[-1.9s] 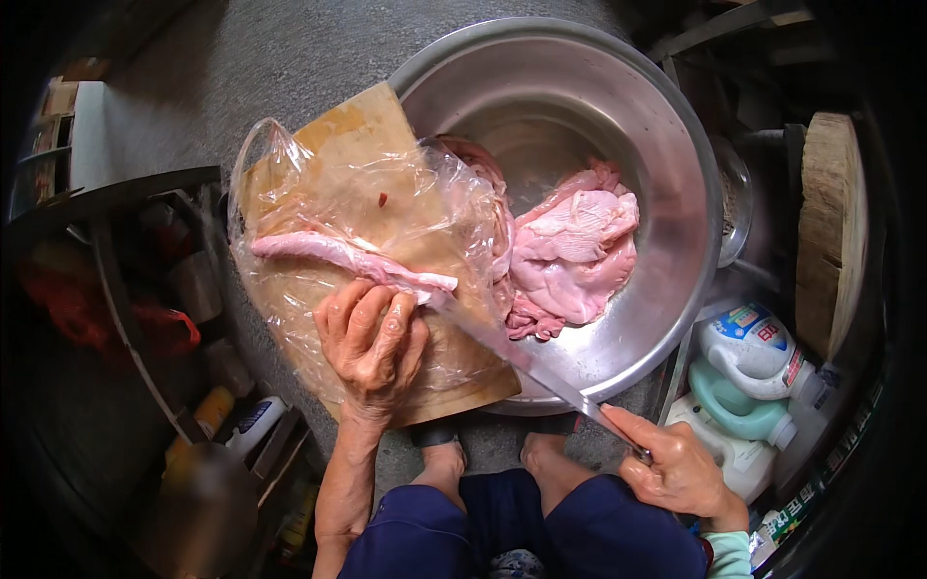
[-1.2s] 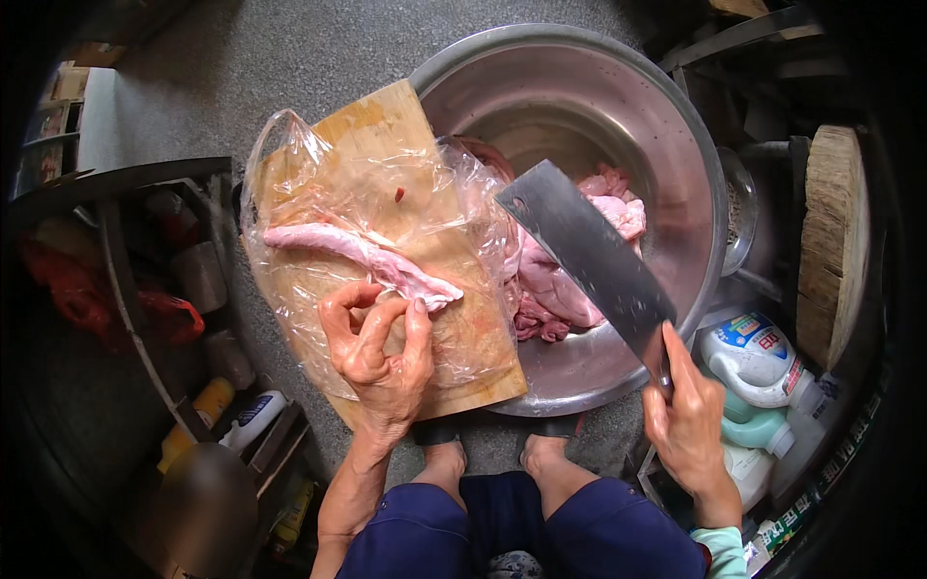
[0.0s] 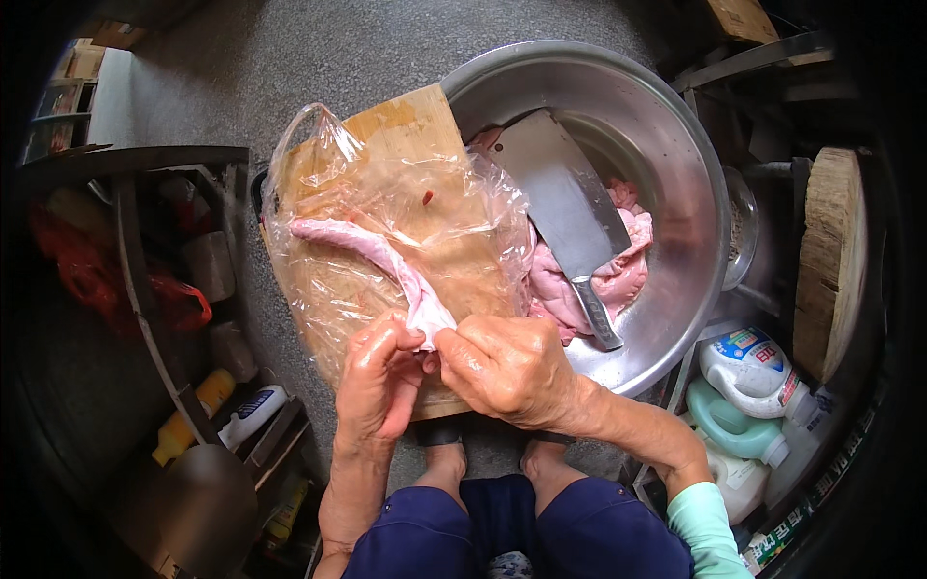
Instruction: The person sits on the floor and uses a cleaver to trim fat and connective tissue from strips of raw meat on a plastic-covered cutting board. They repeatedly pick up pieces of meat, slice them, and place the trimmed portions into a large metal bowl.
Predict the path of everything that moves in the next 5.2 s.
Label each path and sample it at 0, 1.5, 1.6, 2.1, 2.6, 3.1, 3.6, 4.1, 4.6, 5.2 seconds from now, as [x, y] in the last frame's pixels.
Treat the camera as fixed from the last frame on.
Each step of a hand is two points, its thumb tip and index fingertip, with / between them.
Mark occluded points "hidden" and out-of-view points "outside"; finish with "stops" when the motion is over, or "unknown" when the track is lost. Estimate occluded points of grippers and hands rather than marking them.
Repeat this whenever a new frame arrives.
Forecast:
long pink strip of raw meat: [388, 261] [651, 200] [653, 246] [643, 274] [606, 293] [602, 292] [596, 287] [614, 297] [603, 297] [604, 298]
left hand: [411, 330]/[413, 322] [634, 220]/[641, 242] [625, 247]/[634, 263] [622, 315]/[630, 317] [593, 323]/[607, 314] [598, 327]/[609, 328] [586, 329]/[588, 335] [580, 338]/[589, 341] [587, 352]/[589, 358] [597, 395]/[587, 362]
right hand: [451, 359]/[452, 346] [693, 266]/[676, 250] [669, 261]/[659, 236] [621, 317]/[618, 275] [617, 319]/[612, 285] [604, 319]/[605, 291] [599, 317]/[594, 291] [609, 335]/[591, 315] [598, 325]/[593, 306] [606, 302]/[592, 253]

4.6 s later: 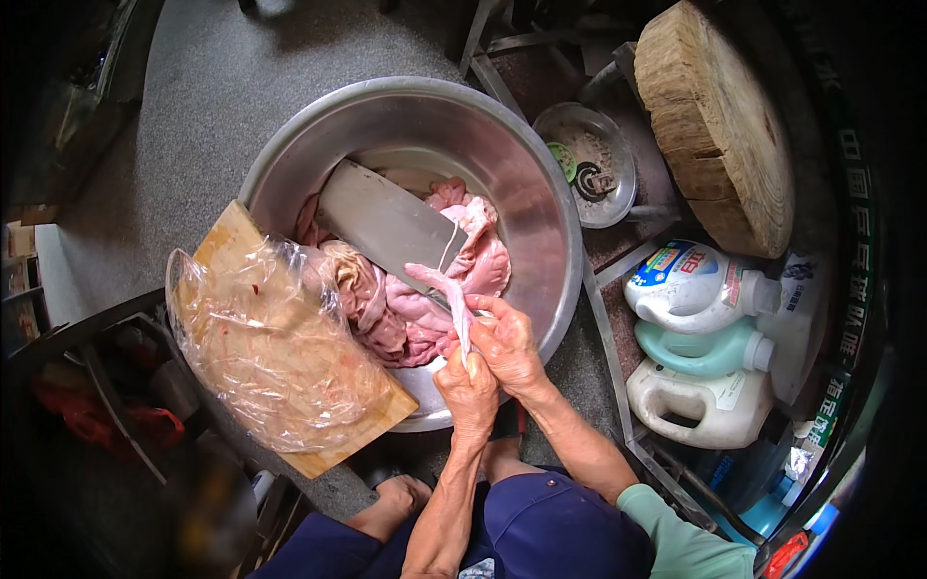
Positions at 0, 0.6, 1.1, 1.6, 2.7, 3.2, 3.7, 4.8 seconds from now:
steel cleaver: [401, 230] [401, 230] [401, 230] [401, 230] [404, 246] [290, 397] [288, 392] [267, 393]
long pink strip of raw meat: [453, 297] [327, 323] [246, 354] [267, 367] [296, 382] [311, 378] stops
left hand: [469, 351]/[478, 355] [401, 399]/[401, 371] [234, 370]/[235, 346] [215, 368]/[195, 336] [292, 408]/[280, 385] [332, 413]/[323, 392] [337, 409]/[325, 389] [327, 407]/[310, 388]
right hand: [466, 323]/[461, 307] [354, 321]/[332, 287] [291, 368]/[304, 355] [329, 390]/[327, 379] [474, 318]/[484, 271] [442, 437]/[392, 398] [423, 444]/[380, 398] [416, 455]/[371, 399]

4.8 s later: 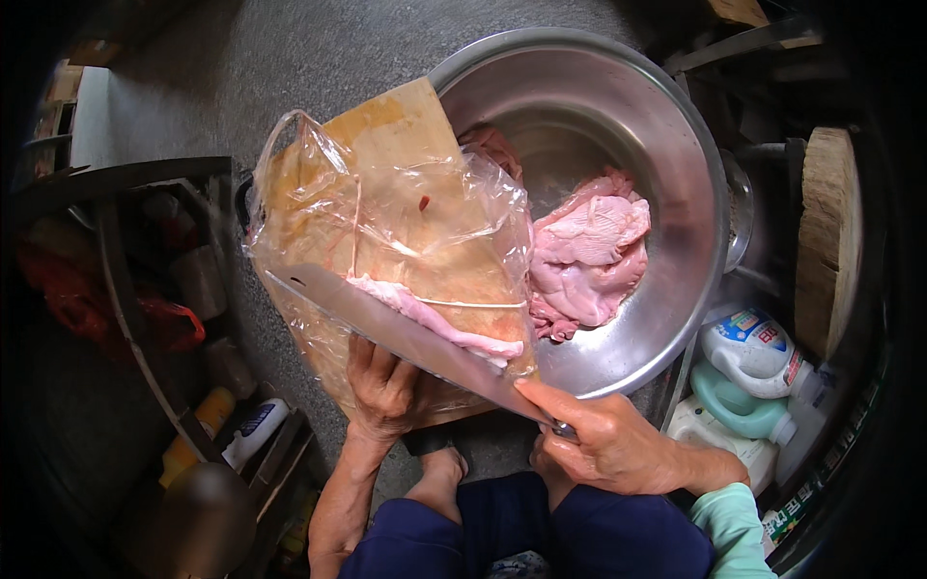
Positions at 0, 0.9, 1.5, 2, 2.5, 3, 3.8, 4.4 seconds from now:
steel cleaver: [417, 345] [436, 346] [439, 355] [431, 342] [441, 328] [428, 331] [427, 315] [449, 319]
long pink strip of raw meat: [429, 318] [431, 308] [418, 308] [429, 305] [440, 299] [428, 301] [432, 291] [429, 276]
left hand: [424, 362]/[421, 337] [409, 356]/[412, 321] [403, 348]/[399, 328] [402, 336]/[396, 310] [416, 338]/[413, 305] [409, 348]/[408, 321] [399, 343]/[411, 310] [400, 318]/[402, 288]
right hand: [547, 446]/[528, 376] [562, 449]/[543, 380] [566, 450]/[544, 375] [560, 453]/[538, 372] [565, 454]/[545, 371] [564, 451]/[544, 366] [560, 443]/[540, 359] [576, 439]/[558, 364]

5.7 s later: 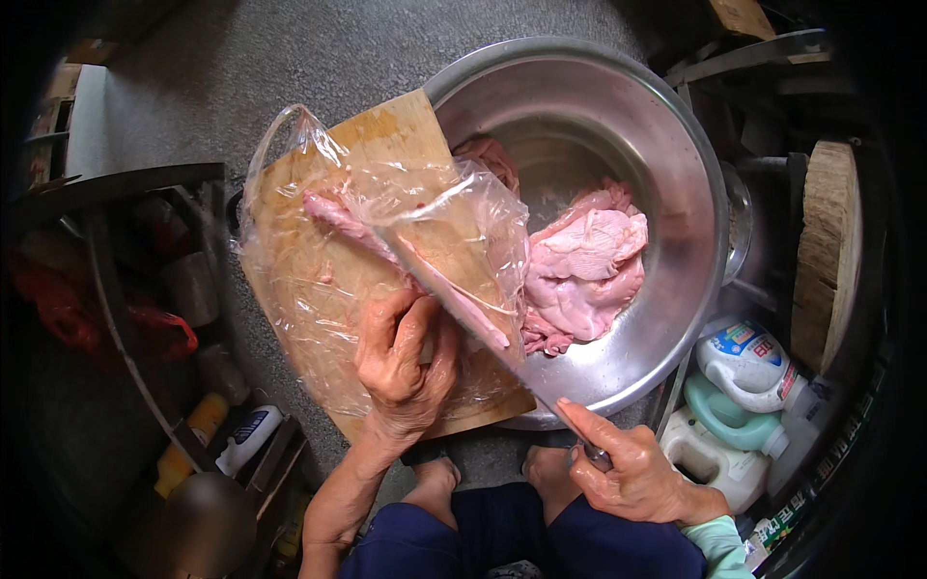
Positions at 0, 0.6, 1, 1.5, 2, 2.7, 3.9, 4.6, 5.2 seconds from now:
steel cleaver: [478, 330] [475, 328] [426, 336] [437, 333] [425, 324] [460, 332] [554, 258] [586, 288] [560, 302]
long pink strip of raw meat: [403, 262] [415, 272] [434, 287] [444, 290] [440, 286] [427, 255] [413, 278] [285, 256] [412, 285]
left hand: [441, 325]/[436, 296] [467, 332]/[451, 308] [472, 364]/[453, 332] [466, 348]/[457, 325] [455, 333]/[442, 307] [425, 299]/[416, 269] [414, 286]/[415, 233] [274, 274]/[291, 260] [345, 274]/[357, 268]
right hand: [575, 466]/[564, 403] [568, 467]/[561, 396] [550, 455]/[543, 385] [554, 452]/[547, 382] [539, 452]/[538, 368] [577, 449]/[568, 377] [605, 409]/[599, 372] [613, 437]/[607, 396] [607, 445]/[603, 399]

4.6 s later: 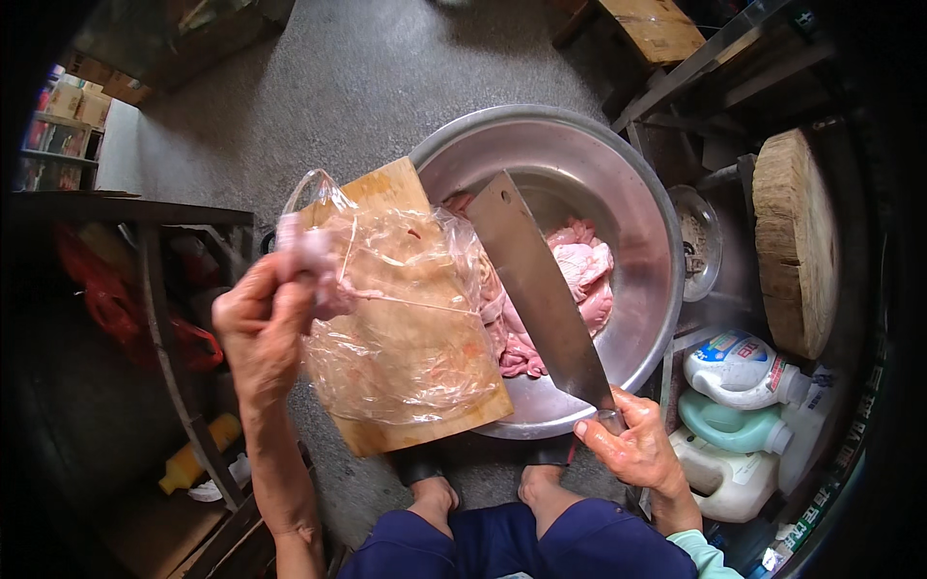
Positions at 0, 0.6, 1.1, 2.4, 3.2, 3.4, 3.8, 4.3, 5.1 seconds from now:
steel cleaver: [542, 300] [504, 317] [503, 361] [429, 343] [416, 323] [435, 328] [415, 320] [451, 330] [461, 285]
long pink strip of raw meat: [311, 263] [404, 307] [396, 309] [397, 310] [401, 303] [406, 303] [406, 304] [402, 303] [387, 271]
left hand: [303, 274]/[315, 267] [352, 297]/[362, 294] [372, 326]/[372, 304] [383, 342]/[376, 317] [387, 336]/[382, 316] [394, 340]/[389, 319] [386, 338]/[379, 316] [377, 320]/[369, 301] [385, 311]/[382, 283]
right hand: [582, 428]/[573, 392] [576, 434]/[567, 393] [607, 457]/[592, 418] [605, 438]/[560, 380] [580, 418]/[548, 354] [601, 415]/[564, 356] [584, 401]/[552, 348] [612, 397]/[585, 356] [614, 365]/[574, 330]

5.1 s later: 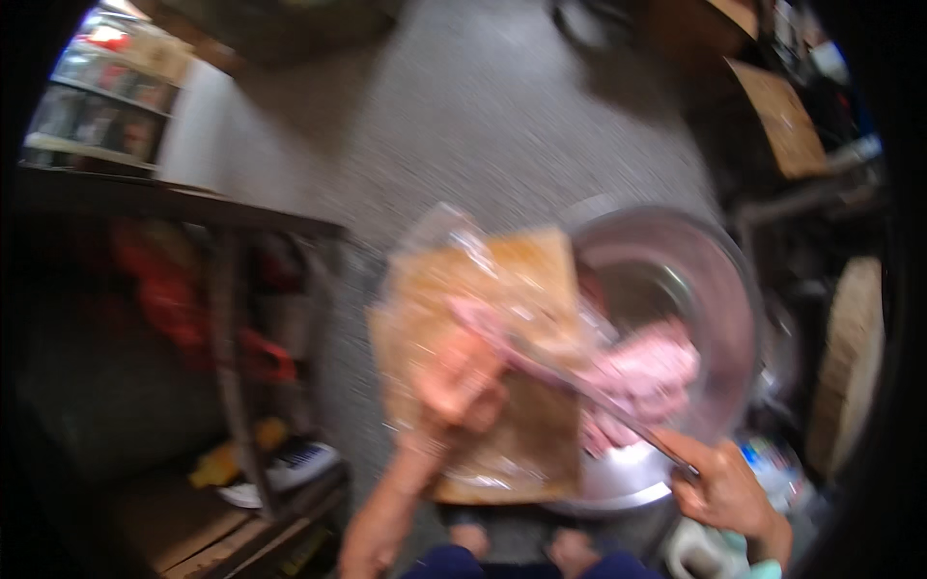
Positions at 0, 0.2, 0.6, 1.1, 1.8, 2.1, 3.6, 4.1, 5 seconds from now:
steel cleaver: [594, 395] [666, 359] [687, 374] [671, 378] [706, 397] stops
long pink strip of raw meat: [503, 340] [533, 367] [559, 363] [591, 361] [646, 417] [645, 433] [623, 442] [620, 434] [614, 444]
left hand: [488, 379]/[496, 354] [497, 367]/[507, 336] [515, 359]/[517, 349] [561, 370]/[562, 352] [662, 430]/[651, 432] [632, 460]/[633, 461] [608, 470]/[613, 482] [619, 453]/[626, 443] [608, 483]/[607, 493]
right hand: [684, 478]/[662, 441] [694, 468]/[697, 421] [680, 435]/[695, 404] [609, 394]/[613, 365] [658, 417]/[663, 393] [646, 457]/[648, 417] [631, 441]/[632, 430] [625, 449]/[630, 438] [623, 466]/[618, 448]

